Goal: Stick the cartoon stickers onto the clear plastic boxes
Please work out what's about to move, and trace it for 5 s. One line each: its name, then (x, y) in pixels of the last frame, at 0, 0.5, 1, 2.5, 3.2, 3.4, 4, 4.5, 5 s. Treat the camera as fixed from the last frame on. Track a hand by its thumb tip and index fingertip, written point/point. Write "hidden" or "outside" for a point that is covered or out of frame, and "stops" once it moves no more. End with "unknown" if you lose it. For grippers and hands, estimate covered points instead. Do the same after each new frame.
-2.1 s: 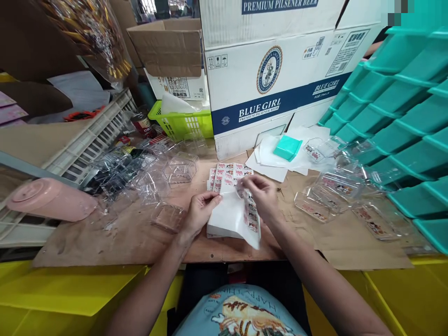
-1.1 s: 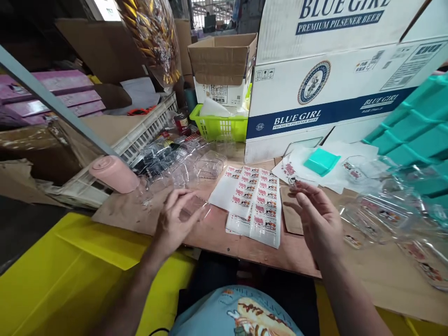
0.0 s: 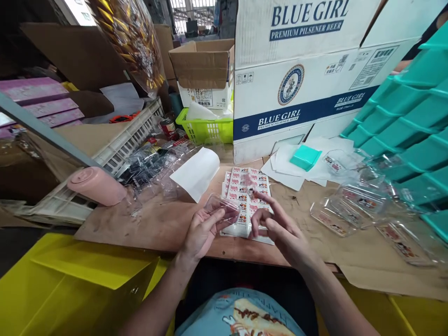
clear plastic box: (222, 210) (237, 209) (236, 210) (239, 210) (240, 210) (242, 210) (243, 207) (242, 206) (266, 201)
cartoon sticker: (251, 189) (242, 210) (241, 211) (243, 211) (245, 211) (246, 212) (245, 208) (244, 206) (265, 201)
left hand: (226, 210)/(229, 205) (245, 218)/(245, 207) (242, 220)/(245, 209) (237, 209)/(246, 209) (242, 215)/(247, 212) (245, 216)/(249, 213) (235, 204)/(241, 203) (231, 203)/(237, 201) (248, 204)/(251, 203)
right hand: (260, 220)/(254, 194) (267, 239)/(249, 217) (260, 238)/(246, 217) (251, 214)/(250, 219) (249, 212)/(255, 220) (250, 213)/(256, 220) (250, 202)/(251, 214) (254, 204)/(266, 191) (275, 202)/(276, 184)

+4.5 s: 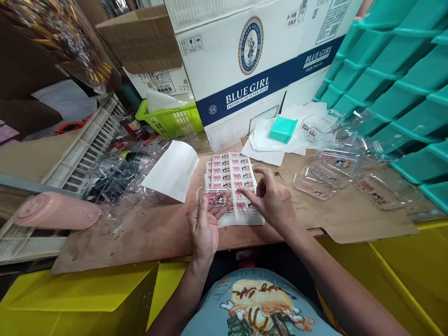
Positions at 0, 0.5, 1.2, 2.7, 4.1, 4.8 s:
partly used cartoon sticker sheet: (171, 170) (171, 170) (202, 173) (220, 209) (230, 191) (230, 191)
clear plastic box: (216, 199) (235, 187) (305, 106) stops
clear plastic box: hidden hidden (147, 202) (147, 202) (147, 202) (182, 209)
cartoon sticker: (217, 199) (235, 187) (305, 106) stops
cartoon sticker: hidden hidden hidden (215, 170) (244, 162) (223, 138)
left hand: (208, 196)/(215, 192) (225, 194)/(230, 191) (222, 205)/(225, 191) (220, 180)/(224, 181) (188, 202)/(169, 180) (174, 199)/(174, 191)
right hand: (234, 190)/(245, 173) (253, 184)/(251, 165) (219, 186)/(220, 171) (223, 177)/(218, 176) (258, 168)/(257, 165) (203, 186)/(225, 147)

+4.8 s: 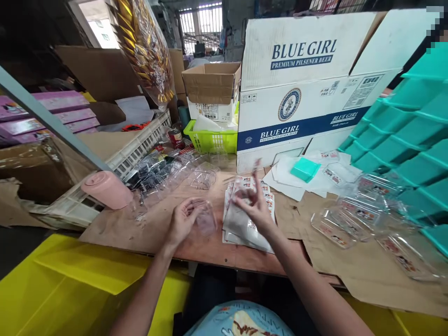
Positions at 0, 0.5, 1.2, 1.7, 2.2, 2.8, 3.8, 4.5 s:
clear plastic box: (204, 217) (239, 209) (247, 211) (246, 211) (247, 210) (250, 209) (261, 204) (296, 180)
cartoon sticker: (257, 165) (251, 170) (251, 213) (250, 212) (250, 212) (252, 211) (256, 205) hidden
left hand: (203, 204)/(202, 198) (233, 205)/(239, 207) (251, 219)/(251, 210) (250, 219)/(250, 209) (251, 219)/(250, 210) (251, 218)/(250, 210) (249, 208)/(249, 206) (246, 205)/(242, 189)
right hand: (233, 199)/(255, 173) (239, 219)/(255, 177) (279, 236)/(262, 221) (273, 233)/(257, 221) (273, 232)/(258, 219) (268, 232)/(256, 220) (260, 234)/(258, 210) (283, 188)/(284, 176)

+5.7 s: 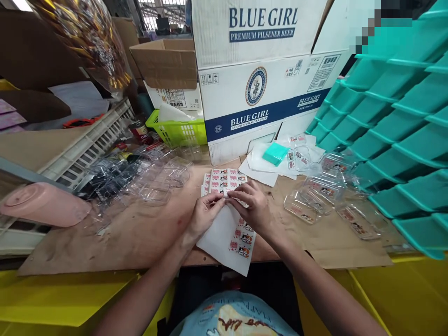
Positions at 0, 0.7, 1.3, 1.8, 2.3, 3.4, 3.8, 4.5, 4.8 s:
partly used cartoon sticker sheet: (230, 237) (211, 222) (206, 219) (188, 205) stops
clear plastic box: hidden hidden hidden (176, 168) (171, 173) (235, 201) (238, 201) stops
cartoon sticker: (225, 189) (257, 175) (256, 174) (183, 140) (191, 146) (242, 202) (241, 202) (240, 202) (243, 201)
left hand: (228, 199)/(229, 198) (225, 194)/(226, 182) (211, 194)/(206, 172) (182, 186)/(186, 180) (170, 194)/(178, 185) (239, 205)/(237, 201) (241, 208)/(243, 201) (238, 207)/(240, 201) (232, 198)/(237, 200)
right hand: (229, 198)/(226, 196) (259, 171)/(256, 177) (263, 177)/(262, 178) (188, 175)/(191, 151) (185, 169)/(194, 148) (265, 235)/(250, 208) (260, 234)/(247, 211) (255, 229)/(244, 208) (252, 227)/(242, 208)

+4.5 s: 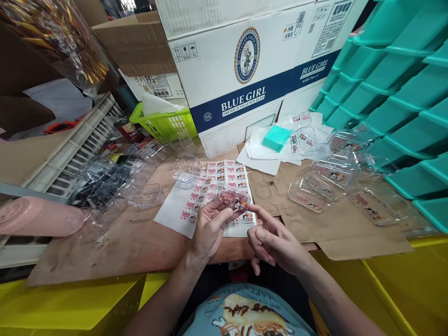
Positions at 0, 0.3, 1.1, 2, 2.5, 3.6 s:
partly used cartoon sticker sheet: (182, 204) (182, 204) (182, 204) (212, 197) (225, 222) (161, 253)
clear plastic box: (232, 203) (231, 201) (252, 197) (331, 121) stops
cartoon sticker: (234, 202) (235, 201) (254, 198) (331, 121) stops
cartoon sticker: hidden hidden hidden hidden (209, 180) (204, 195)
left hand: (234, 207)/(236, 200) (227, 197)/(233, 198) (250, 207)/(252, 199) (220, 211)/(201, 180) (207, 194)/(210, 192) (211, 209)/(209, 190)
right hand: (254, 231)/(243, 205) (251, 228)/(241, 204) (265, 206)/(272, 175) (222, 188)/(222, 172) (216, 193)/(210, 188) (217, 192)/(213, 183)

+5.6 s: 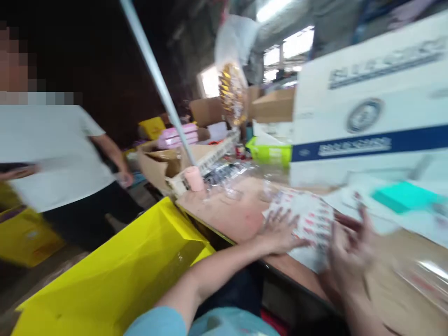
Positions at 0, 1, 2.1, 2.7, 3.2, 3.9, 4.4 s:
partly used cartoon sticker sheet: (290, 215) (290, 204) stops
clear plastic box: hidden (281, 198) (286, 215) (295, 216) stops
cartoon sticker: hidden (311, 188) (322, 203) (302, 221) stops
left hand: (314, 246)/(303, 216) (276, 199)/(280, 204) (290, 215)/(294, 214) (302, 227)/(301, 218) (302, 226)/(299, 218) (300, 226)/(298, 218) (293, 212)/(296, 217)

